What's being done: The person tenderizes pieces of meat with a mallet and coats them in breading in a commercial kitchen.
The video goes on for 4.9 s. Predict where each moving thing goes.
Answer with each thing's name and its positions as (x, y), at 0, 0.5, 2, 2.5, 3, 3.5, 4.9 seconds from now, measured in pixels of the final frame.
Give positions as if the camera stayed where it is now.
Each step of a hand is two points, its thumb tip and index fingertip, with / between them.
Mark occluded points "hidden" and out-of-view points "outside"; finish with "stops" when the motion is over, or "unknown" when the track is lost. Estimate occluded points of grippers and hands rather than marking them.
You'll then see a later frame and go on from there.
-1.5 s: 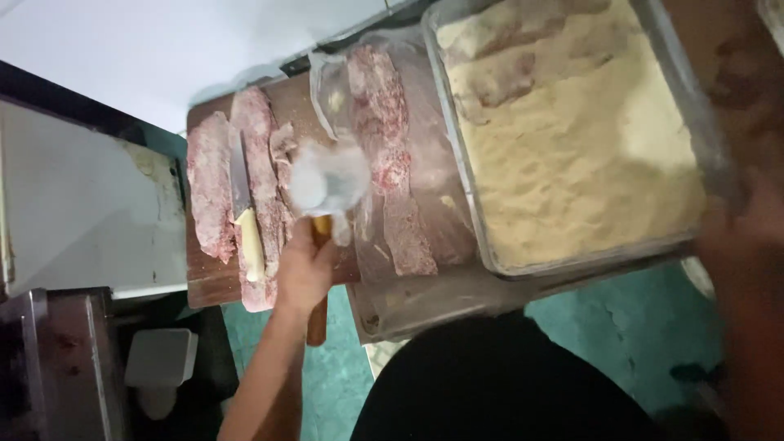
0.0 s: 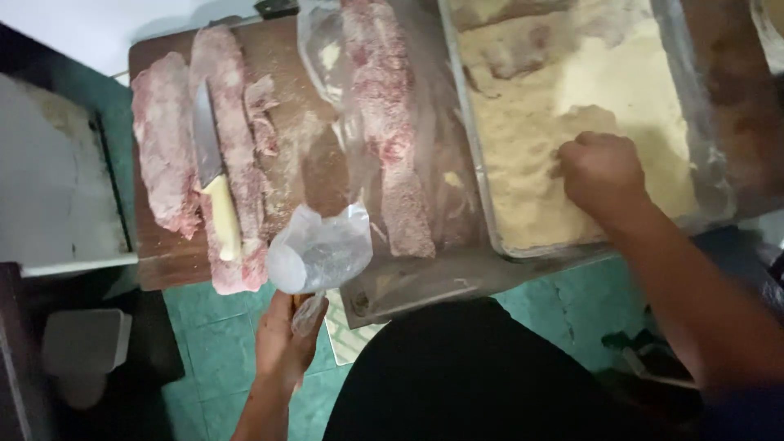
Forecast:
wooden-handled mallet with plastic-wrapped head: (309, 269) (352, 166) (258, 216) stops
small scrap of meat: (261, 113) (261, 113) (249, 105) (302, 109) (372, 180) (344, 166) (347, 178)
left hand: (324, 304)/(308, 285) (368, 215)/(356, 194) (273, 131)/(241, 114) (291, 108)/(297, 98) (390, 220)/(390, 203) (364, 214)/(353, 201) (377, 236)/(375, 214)
right hand: (555, 169)/(556, 168) (415, 239)/(413, 207) (412, 248)/(415, 211) (407, 226)/(409, 177) (385, 155)/(380, 150) (354, 140)/(352, 131) (367, 144)/(364, 144)

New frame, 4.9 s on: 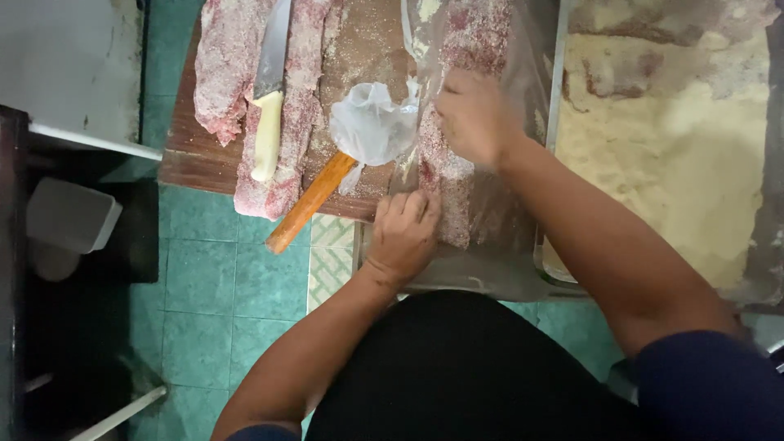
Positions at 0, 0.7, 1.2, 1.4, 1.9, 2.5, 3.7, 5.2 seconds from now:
wooden-handled mallet with plastic-wrapped head: (353, 153) (373, 190) (483, 170) (504, 155) (509, 226) (514, 288) (399, 240) (525, 109)
long flattened strip of meat: (456, 129) (456, 129) (456, 129) (456, 129) (456, 129) (456, 129) (456, 129) (478, 103)
left hand: (432, 217)/(437, 194) (367, 203)/(356, 171) (444, 162)/(436, 138) (455, 160)/(441, 148) (443, 226)/(439, 202) (434, 274)/(435, 255) (369, 235)/(366, 221) (447, 170)/(442, 157)
right hand: (447, 120)/(443, 119) (442, 255)/(440, 230) (455, 265)/(454, 238) (455, 263)/(455, 236) (458, 269)/(464, 245) (472, 272)/(475, 250) (578, 217)/(580, 218) (512, 43)/(518, 30)

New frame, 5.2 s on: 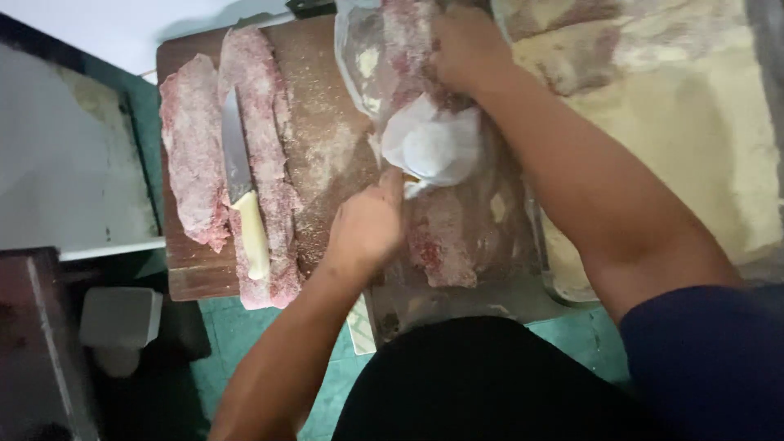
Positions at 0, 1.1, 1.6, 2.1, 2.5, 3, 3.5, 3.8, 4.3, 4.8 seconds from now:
wooden-handled mallet with plastic-wrapped head: (420, 159) (333, 246) (327, 246) (323, 244) (320, 238) (317, 241) (314, 201) (421, 134) (406, 110) outside
long flattened strip of meat: (423, 116) (387, 197) (396, 126) (403, 67) (414, 165) (424, 164) stops
left hand: (398, 206)/(391, 193) (348, 265)/(335, 249) (345, 266)/(332, 251) (340, 262)/(335, 255) (338, 259)/(333, 251) (333, 261)/(329, 254) (347, 245)/(335, 224) (409, 176)/(403, 161) (394, 154)/(383, 127) (384, 52)/(371, 43)
right hand: (433, 52)/(435, 38) (420, 94)/(410, 84) unknown

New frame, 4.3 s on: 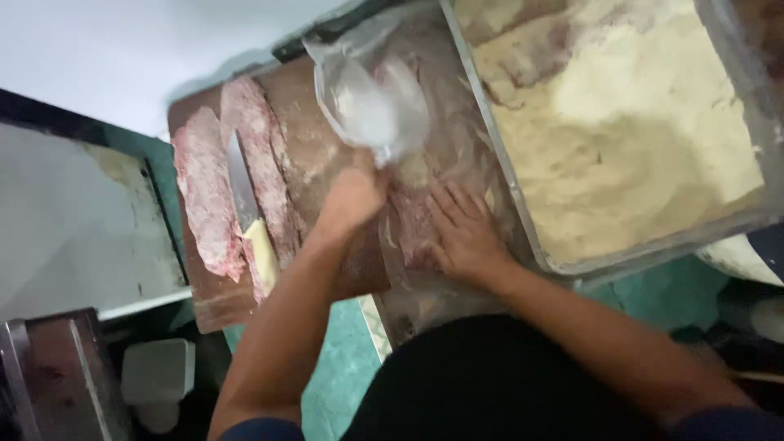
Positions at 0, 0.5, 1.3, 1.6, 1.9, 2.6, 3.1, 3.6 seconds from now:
wooden-handled mallet with plastic-wrapped head: (377, 126) (329, 26) (371, 143) (383, 170) (389, 151) (369, 115) (355, 12) (375, 97)
left hand: (372, 166)/(360, 144) (352, 80)/(342, 74) (368, 186)/(357, 171) (380, 211)/(364, 190) (385, 190)/(373, 181) (383, 160)/(369, 152) (371, 54)/(356, 34) (377, 134)/(357, 121)

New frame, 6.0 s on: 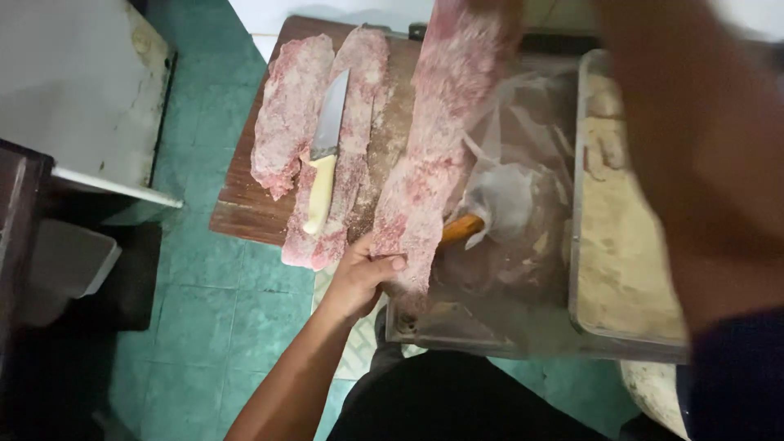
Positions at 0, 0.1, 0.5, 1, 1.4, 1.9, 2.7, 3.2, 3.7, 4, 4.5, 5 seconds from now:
wooden-handled mallet with plastic-wrapped head: (484, 214) (484, 214) (484, 214) (508, 251) (525, 249) stops
knife with cream handle: (325, 153) (325, 153) (325, 153) (325, 153) (325, 153) (333, 172) (373, 305) (387, 300) (376, 301) (368, 304) (333, 306) (265, 211)
long flattened strip of meat: (431, 153) (414, 154) (403, 173) (405, 186) (416, 171) (416, 201) (428, 191) (430, 187) (429, 193) (422, 194) (417, 180) (417, 180)
clear plastic sheet: (521, 239) (521, 239) (521, 239) (530, 202) (545, 306) stops
left hand: (401, 263)/(406, 234) (391, 267)/(395, 240) (399, 260)/(404, 241) (395, 279)/(386, 258) (368, 273)/(361, 264) (331, 217)/(321, 195) (328, 313)/(361, 288) (346, 308)/(369, 289) (333, 309)/(363, 288) (333, 306)/(367, 287) (304, 311)/(336, 287) (252, 236)/(267, 200)

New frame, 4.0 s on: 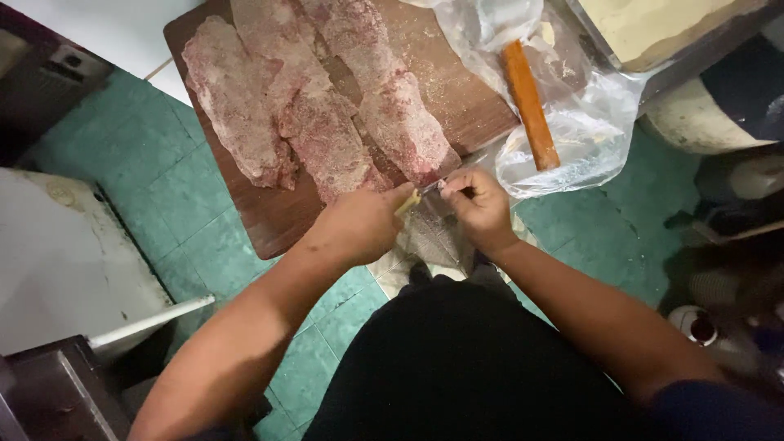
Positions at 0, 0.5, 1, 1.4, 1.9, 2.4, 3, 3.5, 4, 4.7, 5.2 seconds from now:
wooden-handled mallet with plastic-wrapped head: (512, 47) (512, 47) (512, 47) (522, 36) (414, 42) (278, 103) (269, 112) stops
knife with cream handle: (423, 192) (395, 212) (266, 180) (270, 82) (272, 93) stops
long flattened strip of meat: (386, 83) (372, 76) (372, 76) (372, 76) (372, 76) (358, 82) (348, 78) (374, 45) (438, 43) (454, 28) (457, 32)
clear plastic sheet: (564, 83) (564, 83) (564, 83) (502, 18) (500, 8) (500, 8) (500, 8) (500, 8) (500, 8) outside outside
left hand: (394, 224)/(408, 189) (374, 246)/(383, 206) (275, 219)/(260, 178) (318, 133)/(291, 102) (465, 145)/(440, 132) (369, 174)/(328, 159) (411, 174)/(380, 181) (454, 120)/(417, 114) (487, 126)/(465, 119) (399, 17)/(393, 13) (401, 55)/(404, 43)
right hand: (447, 190)/(453, 187) (444, 191)/(449, 190) (552, 102)/(555, 96) (506, 87)/(532, 55) (479, 75)/(467, 60) outside outside unknown

